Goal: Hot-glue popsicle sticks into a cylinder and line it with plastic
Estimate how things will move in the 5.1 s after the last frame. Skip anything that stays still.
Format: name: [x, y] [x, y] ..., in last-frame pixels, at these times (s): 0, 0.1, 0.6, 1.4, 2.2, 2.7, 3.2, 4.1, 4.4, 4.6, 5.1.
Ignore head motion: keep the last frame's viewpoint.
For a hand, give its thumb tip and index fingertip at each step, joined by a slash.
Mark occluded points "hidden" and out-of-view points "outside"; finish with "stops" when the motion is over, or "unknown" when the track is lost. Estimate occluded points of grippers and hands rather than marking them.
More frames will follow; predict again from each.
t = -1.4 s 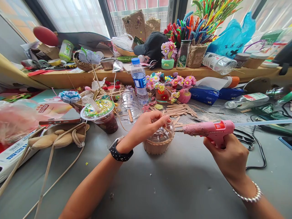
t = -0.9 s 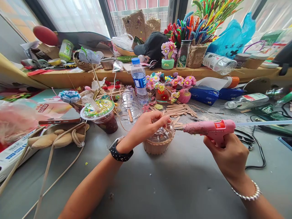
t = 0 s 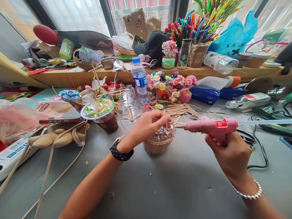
pink hot glue gun: [216, 128] [216, 128] [215, 126] [213, 123] [209, 121] [204, 116] [205, 124] [207, 141] stops
piece of tan twine: [164, 113] [164, 113] [164, 113] [164, 113] [164, 113] [164, 112] [164, 113] [168, 118] [170, 120] [175, 126] [177, 134]
left hand: [171, 116]/[169, 127] [171, 116]/[168, 127] [171, 117]/[167, 128] [170, 116]/[167, 127] [170, 117]/[165, 128] [169, 116]/[164, 128] [170, 116]/[164, 127] [168, 113]/[171, 122] [171, 116]/[174, 119] [175, 128]/[171, 113] [170, 146]/[166, 113]
right hand: [210, 134]/[213, 135] [209, 134]/[213, 134] [209, 132]/[213, 134] [209, 131]/[210, 125] [205, 128]/[207, 122] [196, 123]/[204, 123] unknown

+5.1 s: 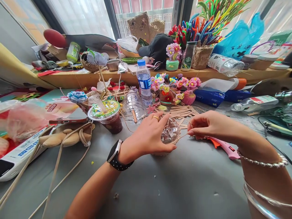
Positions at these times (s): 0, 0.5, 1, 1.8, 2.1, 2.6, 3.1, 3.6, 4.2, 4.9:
piece of tan twine: [182, 136] [181, 140] [180, 138] [180, 135] [180, 135] [181, 132] stops
left hand: [175, 149]/[171, 115] [177, 149]/[175, 121] stops
right hand: [188, 133]/[191, 136] [188, 138]/[192, 142] [187, 136]/[191, 140] [182, 134]/[186, 136] [182, 134]/[185, 136] [182, 130]/[186, 132] [182, 129]/[184, 132] [182, 128]/[183, 130] stops

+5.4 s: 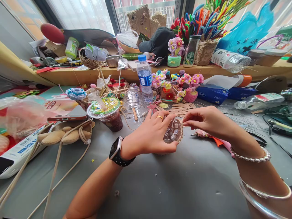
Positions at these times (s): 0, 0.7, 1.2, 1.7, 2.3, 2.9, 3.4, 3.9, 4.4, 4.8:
pink hot glue gun: [215, 139] [215, 139] [215, 139] [215, 139] [215, 139] [215, 139] [215, 139] [215, 139] [215, 133] [215, 131]
popsicle stick cylinder with clear plastic liner: [168, 135] [168, 135] [168, 135] [168, 135] [168, 136] [164, 133] [163, 136] [162, 139] stops
piece of tan twine: [182, 128] [182, 128] [182, 127] [182, 125] [185, 130] [182, 130] [179, 135] [178, 123] [160, 110] [160, 113]
left hand: [177, 145]/[179, 117] [176, 145]/[178, 117] [177, 145]/[179, 117] [179, 153]/[173, 114] [169, 159]/[170, 112] [173, 149]/[170, 111] [173, 149]/[175, 114] [172, 121]/[175, 121] [171, 132]/[169, 128] [173, 138]/[160, 138]
right hand: [185, 124]/[185, 126] [184, 123]/[184, 125] [183, 123]/[184, 125] [184, 123]/[185, 125] [189, 131]/[192, 132] [187, 130]/[191, 132] [184, 134]/[185, 134] [183, 129]/[184, 129] [207, 136]/[223, 145] [211, 135]/[224, 141]

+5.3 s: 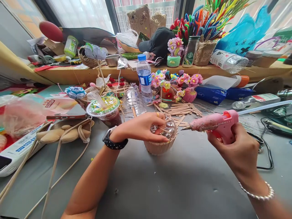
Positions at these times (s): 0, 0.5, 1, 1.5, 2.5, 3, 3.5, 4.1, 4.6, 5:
pink hot glue gun: [218, 123] [213, 130] [213, 130] [216, 130] [218, 128] [219, 127] [219, 126] [218, 125] [216, 124] [215, 122]
right hand: [207, 132]/[222, 134] [205, 136]/[219, 144] [208, 137]/[219, 146] [210, 137]/[221, 147] [212, 136]/[222, 143] [211, 134]/[219, 138] [211, 134]/[218, 135] [212, 133]/[219, 139] [210, 132]/[216, 136] [210, 131]/[215, 135]

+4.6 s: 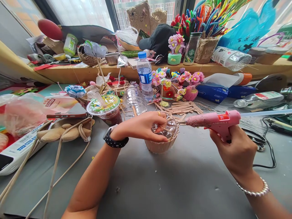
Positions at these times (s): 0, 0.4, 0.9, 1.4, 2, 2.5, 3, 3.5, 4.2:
pink hot glue gun: [218, 122] [217, 120] [215, 119] [215, 116] [214, 127] [216, 139] stops
piece of tan twine: [160, 111] [160, 112] [160, 112] [160, 112] [160, 111] [163, 112] [177, 121] [179, 135] [177, 134]
left hand: [169, 141]/[156, 133] [169, 141]/[155, 133] [170, 142]/[156, 133] [170, 141]/[156, 134] [170, 141]/[157, 135] [174, 128]/[176, 130] [173, 130]/[173, 106] [168, 147]/[170, 115] [171, 141]/[176, 115]
right hand: [212, 130]/[218, 134] [212, 129]/[217, 133] [209, 128]/[213, 128] [205, 124]/[214, 124] [209, 132]/[216, 137] [204, 128]/[205, 128] [178, 128]/[184, 131] [187, 132]/[191, 134] [182, 133]/[188, 136]

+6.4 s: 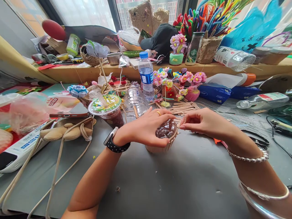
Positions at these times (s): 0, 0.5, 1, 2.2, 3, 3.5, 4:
popsicle stick cylinder with clear plastic liner: [162, 135] [162, 135] [163, 134] [161, 135] [161, 135] [157, 140] [157, 142]
piece of tan twine: [177, 130] [177, 129] [178, 125] [178, 122] [177, 125] [179, 120] [177, 120]
left hand: [169, 142]/[178, 121] [168, 141]/[178, 121] [171, 150]/[170, 111] [157, 150]/[172, 120] [166, 149]/[173, 118] [181, 132]/[178, 123] [184, 128]/[180, 125]
right hand: [180, 127]/[182, 130] [178, 127]/[181, 129] [180, 124]/[182, 127] [178, 131]/[183, 131] [179, 128]/[183, 129] [182, 117]/[182, 117] [180, 120]/[177, 120]

